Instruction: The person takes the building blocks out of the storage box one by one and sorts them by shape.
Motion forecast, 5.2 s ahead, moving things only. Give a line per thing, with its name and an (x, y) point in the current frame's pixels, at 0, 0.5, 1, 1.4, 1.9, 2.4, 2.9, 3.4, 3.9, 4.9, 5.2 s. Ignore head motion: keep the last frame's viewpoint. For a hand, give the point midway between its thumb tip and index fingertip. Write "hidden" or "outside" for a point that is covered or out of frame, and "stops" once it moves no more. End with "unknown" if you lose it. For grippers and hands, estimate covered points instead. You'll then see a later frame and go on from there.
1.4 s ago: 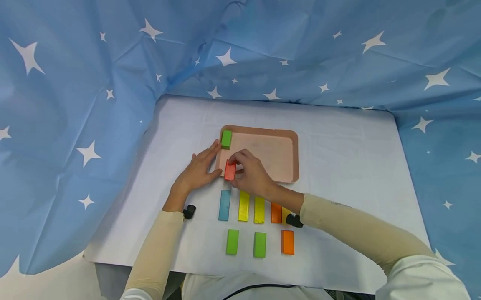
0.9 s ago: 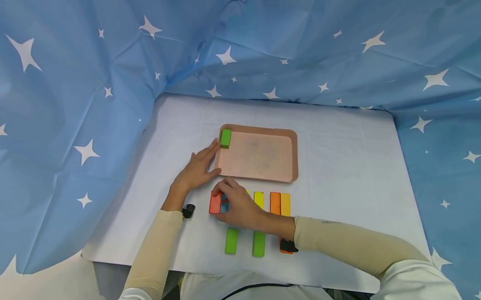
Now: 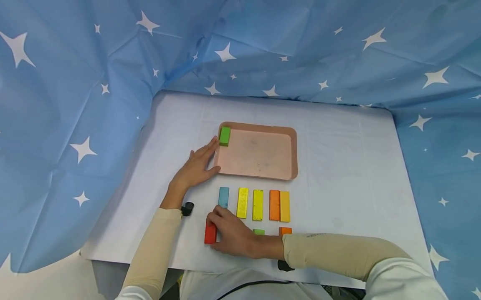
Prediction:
green block: (225, 136) (225, 136) (225, 136) (225, 136) (225, 136) (225, 136) (224, 136) (224, 137) (226, 147) (199, 215) (193, 230)
right hand: (213, 239) (213, 241) (213, 242) (210, 238) (219, 183) (231, 143) (227, 137) (228, 136) (229, 147) (202, 219) (195, 234)

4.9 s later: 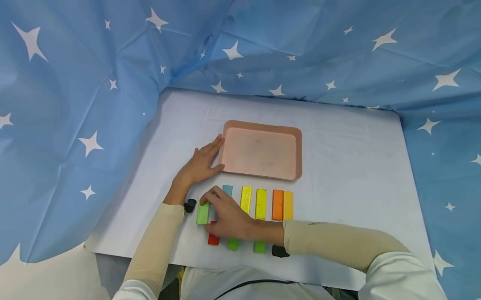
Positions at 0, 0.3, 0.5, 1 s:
green block: (203, 212) (196, 227) (194, 234) (195, 232)
right hand: (206, 217) (198, 231) stops

